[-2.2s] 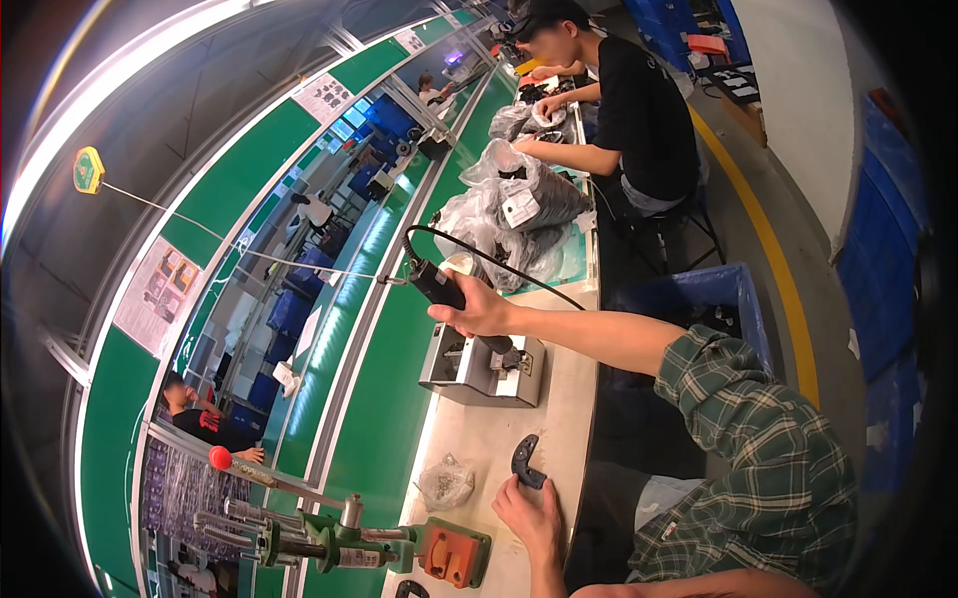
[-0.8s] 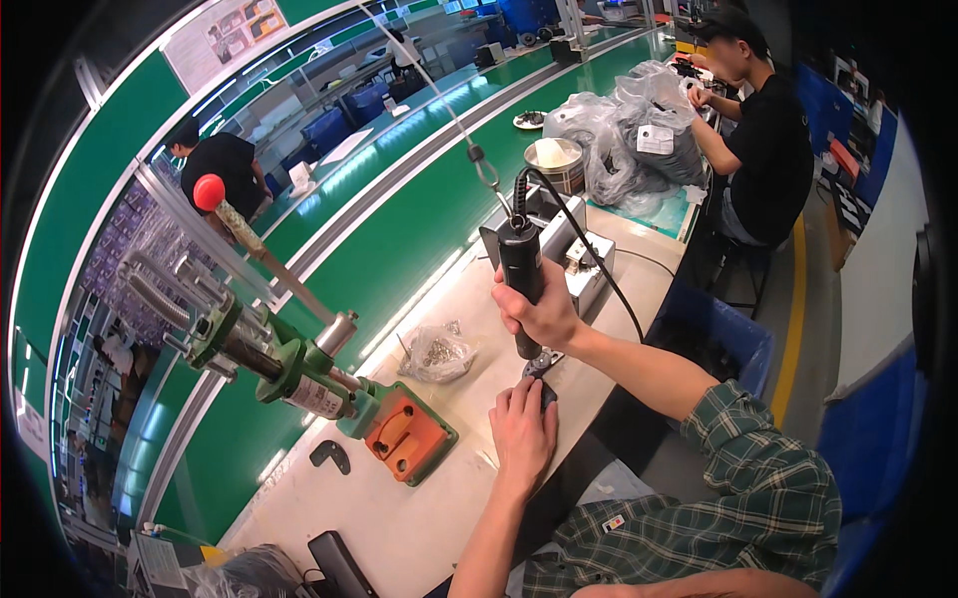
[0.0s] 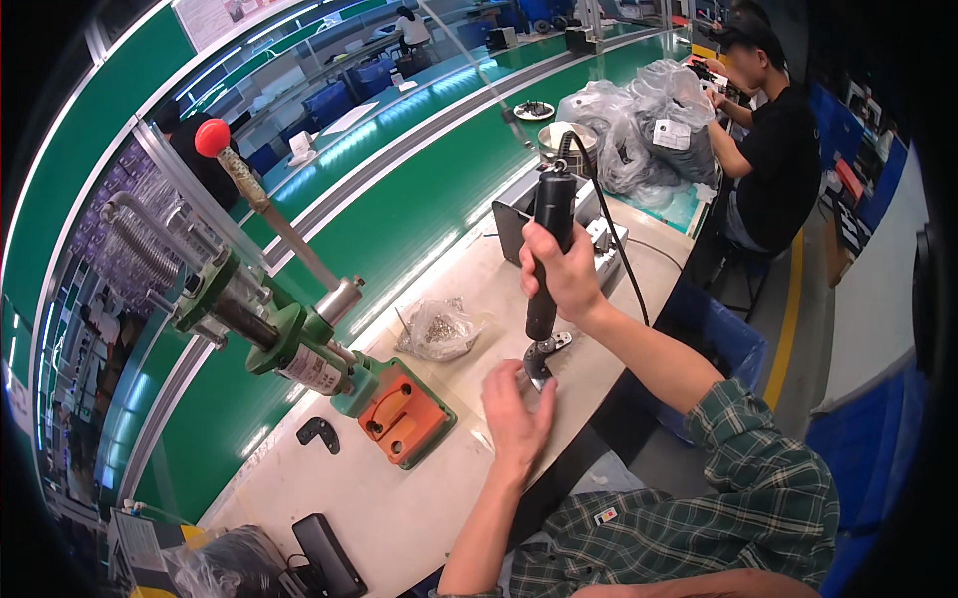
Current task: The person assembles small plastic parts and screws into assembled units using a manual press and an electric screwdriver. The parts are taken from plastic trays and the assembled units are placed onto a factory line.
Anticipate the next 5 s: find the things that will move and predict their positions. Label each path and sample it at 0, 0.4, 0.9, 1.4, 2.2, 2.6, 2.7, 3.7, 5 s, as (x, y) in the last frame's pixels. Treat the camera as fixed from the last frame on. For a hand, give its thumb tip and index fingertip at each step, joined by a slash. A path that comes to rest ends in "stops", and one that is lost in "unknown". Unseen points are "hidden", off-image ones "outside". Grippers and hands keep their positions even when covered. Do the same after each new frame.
black electric screwdriver: (549, 251) (557, 257) (560, 264) (556, 276) (545, 251) (545, 247) (543, 249) (534, 276) (536, 280)
curved black plastic assembly: (539, 354) (543, 362) (543, 376) (544, 378) (541, 349) stops
left hand: (553, 386)/(531, 359) (536, 375)/(531, 365) (535, 376)/(531, 368) (536, 378)/(533, 371) (555, 387)/(549, 364) stops
right hand: (525, 228)/(528, 237) (544, 212)/(538, 227) (533, 257)/(533, 248) (528, 272)/(528, 261) (513, 243)/(522, 239) (514, 229)/(530, 229) (513, 231)/(529, 230) (501, 294)/(512, 273) (513, 308)/(511, 284)

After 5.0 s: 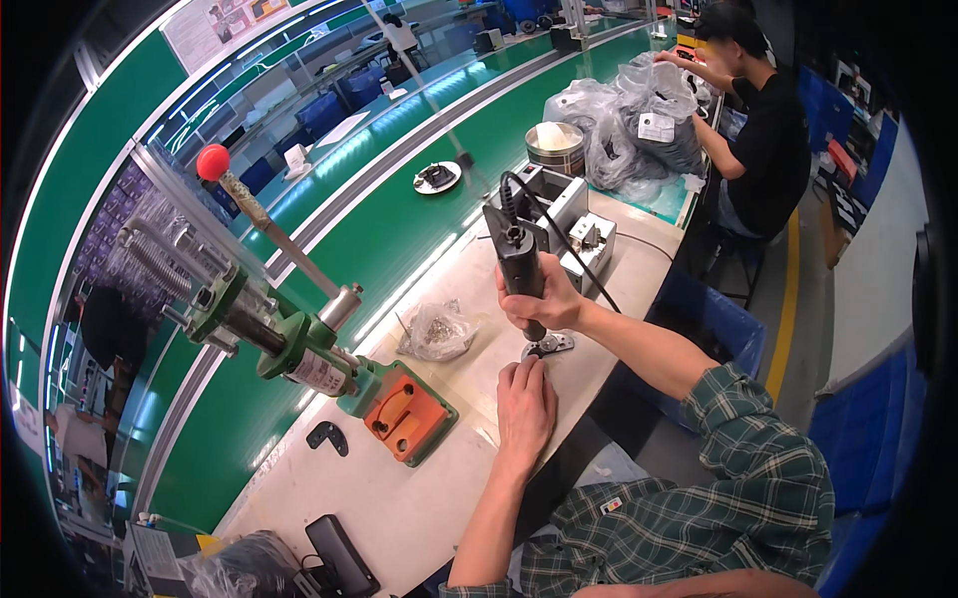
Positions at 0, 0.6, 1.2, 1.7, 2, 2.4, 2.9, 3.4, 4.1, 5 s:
black electric screwdriver: (522, 280) (529, 281) (600, 188) (588, 209) (591, 216) (565, 218) (559, 225) (565, 225) (588, 241) (588, 241)
curved black plastic assembly: (539, 348) (537, 351) (528, 362) (502, 386) (506, 421) (502, 432) (500, 446) (521, 443) hidden hidden
left hand: (549, 382)/(543, 360) (549, 383)/(544, 360) (533, 377)/(518, 355) (508, 402)/(495, 385) (507, 432)/(489, 412) (505, 446)/(491, 425) (497, 456)/(478, 447) (526, 450)/(499, 437) (593, 480)/(570, 459) outside
right hand: (501, 308)/(499, 284) (523, 306)/(511, 294) (591, 204)/(575, 190) (581, 222)/(585, 217) (581, 227)/(589, 219) (568, 244)/(580, 212) (563, 255)/(576, 218) (583, 289)/(597, 240) (692, 377)/(691, 373) (588, 486)/(585, 484)

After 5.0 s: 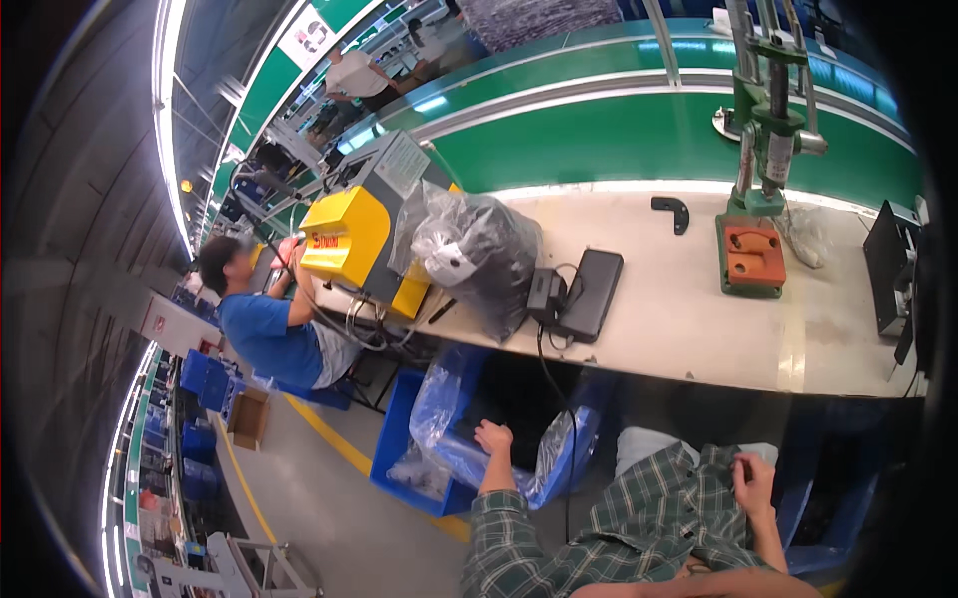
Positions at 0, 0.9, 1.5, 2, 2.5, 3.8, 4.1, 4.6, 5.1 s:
curved black plastic base piece: hidden hidden (760, 349) (744, 249) stops
left hand: (493, 429)/(482, 425) (496, 432)/(487, 433) (720, 366)/(731, 360) (760, 286)/(760, 269) (727, 298)/(729, 268) (436, 238)/(428, 238) (442, 238)/(434, 236) (428, 238)/(428, 237) (436, 229)/(428, 228)
right hand: (739, 463)/(739, 459) (734, 450)/(731, 450) (762, 348)/(761, 322) (756, 294)/(752, 255) (751, 279)/(749, 249) (752, 297)/(767, 227) (776, 286)/(802, 227) (797, 272)/(807, 245) (798, 280)/(802, 260)

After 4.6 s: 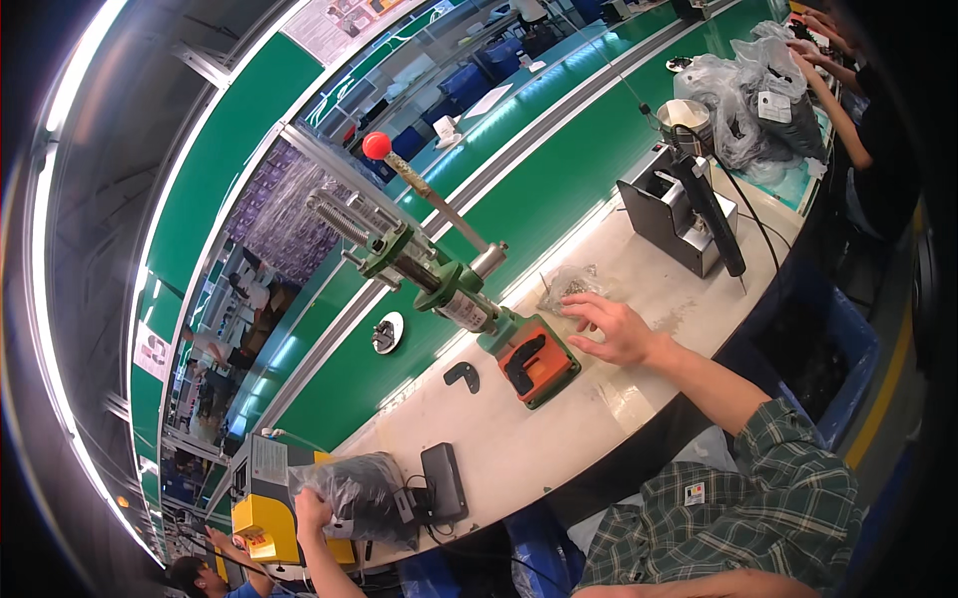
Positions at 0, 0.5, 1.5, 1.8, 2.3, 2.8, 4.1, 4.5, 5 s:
left hand: (323, 502)/(322, 500) (312, 505)/(307, 507) (528, 385)/(524, 373) (531, 387)/(525, 374) (530, 389)/(524, 375) (529, 388)/(525, 370) (532, 392)/(526, 372) stops
right hand: (573, 342)/(566, 312) (577, 349)/(567, 332) (553, 351)/(543, 346) (543, 354)/(533, 350) (588, 292)/(582, 288) (587, 295)/(587, 292) (539, 340)/(536, 333) (537, 352)/(531, 345) (540, 349)/(535, 342)

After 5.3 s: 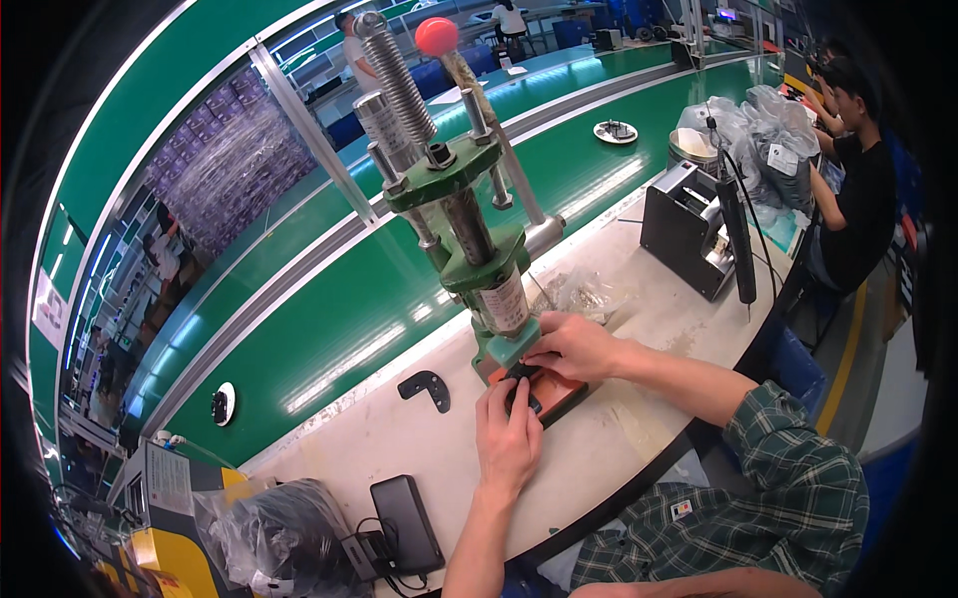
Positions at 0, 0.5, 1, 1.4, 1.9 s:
left hand: (530, 413)/(525, 382) (524, 403)/(508, 377) (527, 373)/(509, 359) stops
right hand: (533, 363)/(524, 356) (534, 363)/(524, 356) (578, 355)/(566, 349) (594, 188)/(581, 150) (396, 16)/(398, 54)

